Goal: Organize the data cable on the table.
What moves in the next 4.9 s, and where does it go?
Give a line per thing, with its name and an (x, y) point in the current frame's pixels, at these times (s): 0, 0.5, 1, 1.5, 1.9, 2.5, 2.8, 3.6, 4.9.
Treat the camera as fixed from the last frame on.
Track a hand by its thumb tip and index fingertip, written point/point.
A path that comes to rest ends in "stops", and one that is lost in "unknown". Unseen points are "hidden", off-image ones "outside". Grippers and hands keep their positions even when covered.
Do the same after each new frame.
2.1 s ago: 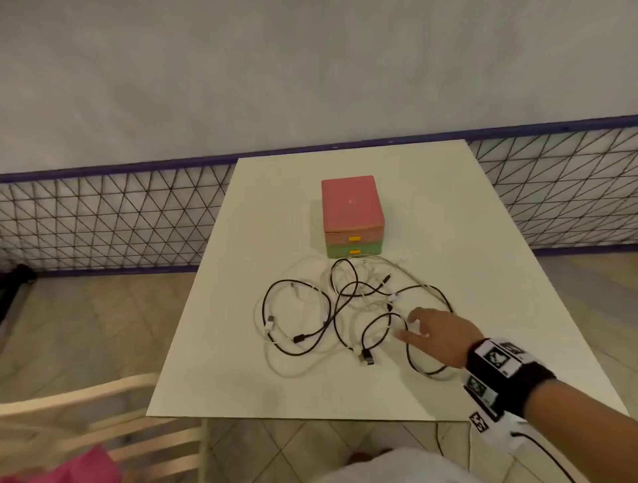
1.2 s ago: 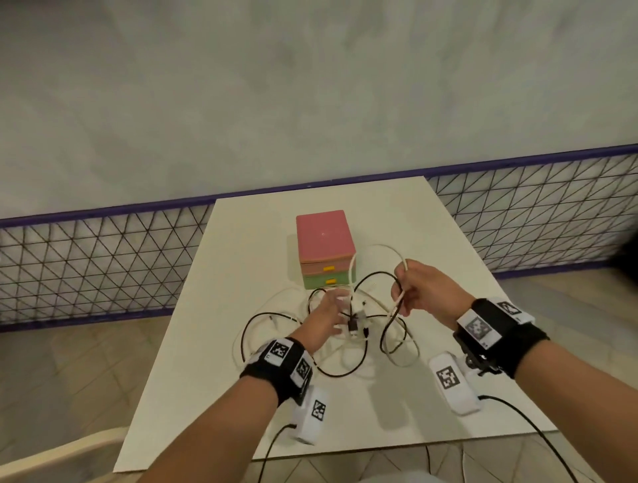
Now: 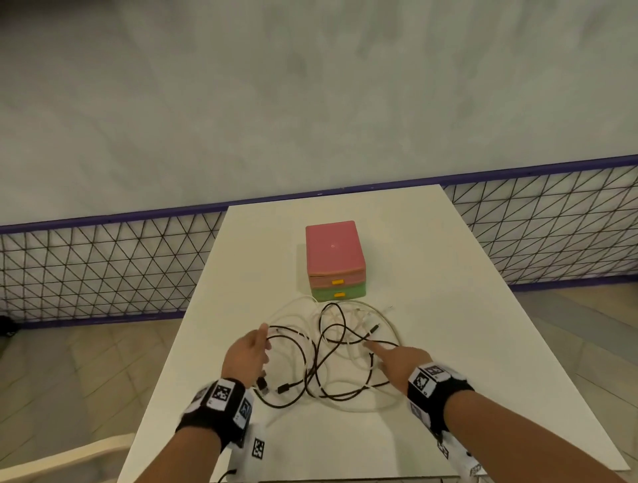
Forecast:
tangle of black and white data cables: (329, 357) (331, 352) (346, 348) (347, 354) (344, 355) (355, 334) (353, 343) (361, 308) (368, 323)
left hand: (266, 322)/(269, 347) (346, 312)/(363, 339) (376, 300)/(385, 310) (347, 294)/(354, 303) (342, 252)/(346, 279) (314, 245)/(327, 258) (349, 247)/(362, 266) (386, 284)/(374, 271) (358, 271)/(368, 280)
right hand: (380, 365)/(364, 338) (377, 288)/(384, 295) (395, 329)/(399, 332) (389, 312)/(381, 315) (355, 333)/(352, 333) (402, 309)/(391, 267) (355, 279)/(349, 257) (365, 261)/(380, 286) (364, 291)/(358, 277)

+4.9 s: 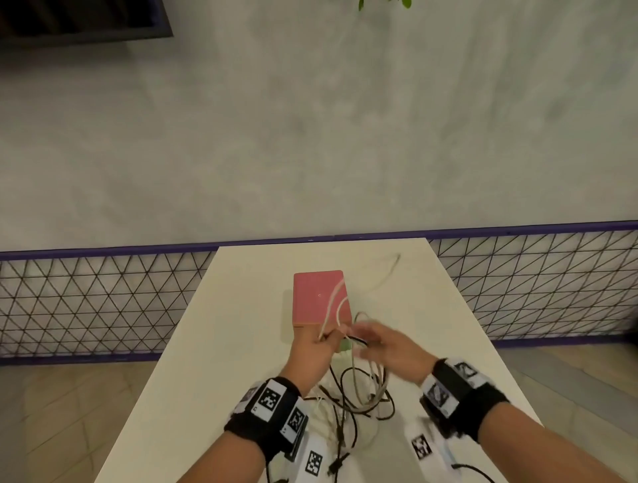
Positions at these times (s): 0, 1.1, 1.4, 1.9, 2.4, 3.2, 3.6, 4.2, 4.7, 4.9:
tangle of black and white data cables: (351, 383) (333, 392) (340, 391) (354, 377) (350, 383) (335, 382) (340, 417) (346, 415) (340, 405) (352, 417)
left hand: (343, 327)/(353, 337) (353, 338)/(349, 322) (330, 365)/(328, 386) (317, 345)/(317, 329) (342, 317)/(348, 334) (300, 294)/(286, 289) (334, 284)/(349, 264) (312, 292)/(318, 273) (309, 366)/(315, 338) (378, 359)/(382, 345)
right hand: (348, 349)/(343, 333) (344, 326)/(354, 352) (373, 295)/(366, 314) (377, 281)/(370, 303) (359, 331)/(363, 315) (384, 317)/(379, 320) (319, 310)/(323, 264) (365, 328)/(366, 343) (369, 267)/(368, 280) (354, 264)/(355, 276)

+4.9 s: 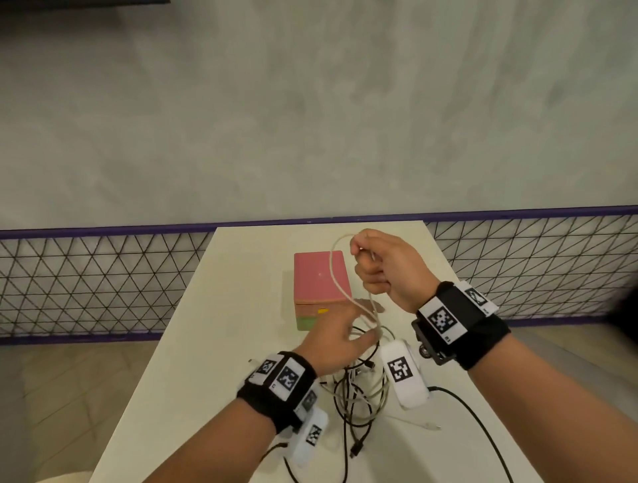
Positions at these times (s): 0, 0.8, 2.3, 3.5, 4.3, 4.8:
tangle of black and white data cables: (357, 383) (341, 368) (349, 362) (335, 370) (337, 360) (336, 363)
left hand: (380, 331)/(384, 319) (333, 248)/(350, 266) (297, 350)/(281, 320) (318, 315)/(319, 315) (310, 307)/(315, 308) (289, 312)/(275, 299)
right hand: (360, 240)/(361, 251) (353, 357)/(368, 364) (424, 290)/(411, 285) (364, 321)/(362, 336) (362, 332)/(371, 334) (389, 342)/(390, 322)

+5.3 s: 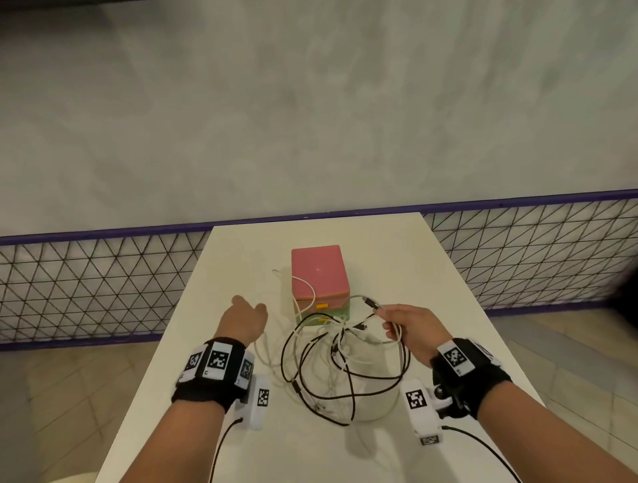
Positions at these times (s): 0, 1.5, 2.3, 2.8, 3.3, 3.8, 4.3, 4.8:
tangle of black and white data cables: (339, 362) (330, 373) (324, 380) (330, 377) (321, 354) (334, 345) (338, 329) (335, 309)
left hand: (257, 305)/(242, 310) (300, 301)/(314, 285) (333, 282)/(336, 293) (306, 276)/(302, 258) (323, 299)/(304, 281) (319, 329)/(314, 327) (327, 275)/(336, 285) (308, 230)/(317, 248)
right hand: (377, 313)/(376, 313) (334, 305)/(333, 324) (310, 305)/(324, 283) (337, 319)/(357, 344) (334, 321)/(335, 332) (369, 228)/(359, 236) (326, 241)/(322, 232) (334, 341)/(344, 297)

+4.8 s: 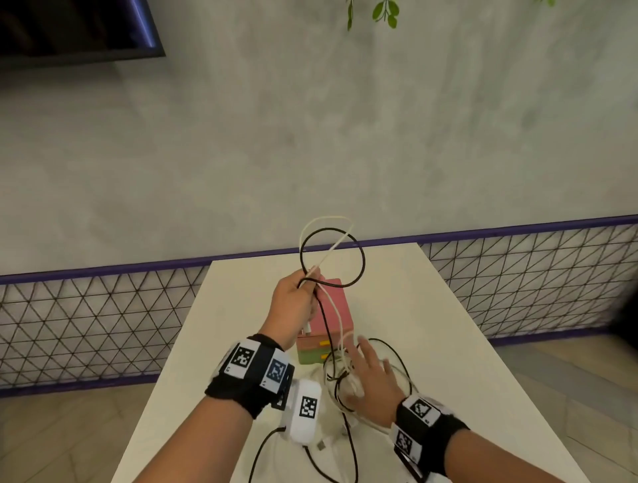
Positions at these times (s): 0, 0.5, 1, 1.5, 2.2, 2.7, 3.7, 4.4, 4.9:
tangle of black and white data cables: (341, 349) (337, 341) (354, 389) (362, 388) (352, 404) (366, 414) (359, 402) (351, 381) (350, 391)
left hand: (312, 268)/(322, 286) (316, 257)/(322, 259) (351, 350)/(353, 352) (340, 368)/(333, 350) (321, 325)/(320, 316) (307, 332)/(306, 346) (257, 267)/(267, 269) (283, 298)/(292, 302) (283, 314)/(295, 320)
right hand: (341, 382)/(349, 334) (334, 336)/(333, 350) (348, 254)/(361, 283) (386, 231)/(388, 247) (324, 337)/(333, 341) (359, 333)/(383, 355) (427, 250)/(422, 253) (337, 450)/(329, 449) (346, 474)/(341, 474)

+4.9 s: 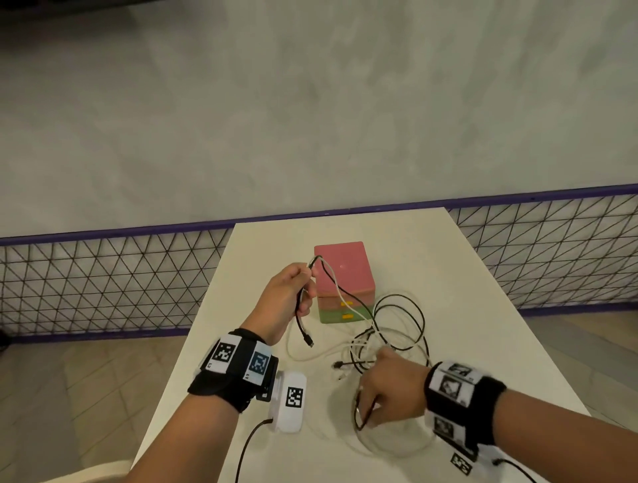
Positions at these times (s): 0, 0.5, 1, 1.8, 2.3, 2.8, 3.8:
tangle of black and white data cables: (371, 347) (383, 358) (390, 355) (392, 319) (383, 332) (390, 326) (377, 316)
left hand: (306, 271)/(318, 277) (330, 265)/(341, 275) (362, 266)/(361, 290) (309, 252)/(314, 274) (303, 238)/(308, 258) (331, 238)/(348, 264) (341, 230)/(328, 237)
right hand: (365, 420)/(360, 420) (364, 282)/(368, 302) (368, 285)/(380, 296) (417, 205)/(417, 226) (403, 334)/(380, 325) (372, 282)/(369, 294) (359, 315)/(353, 328)

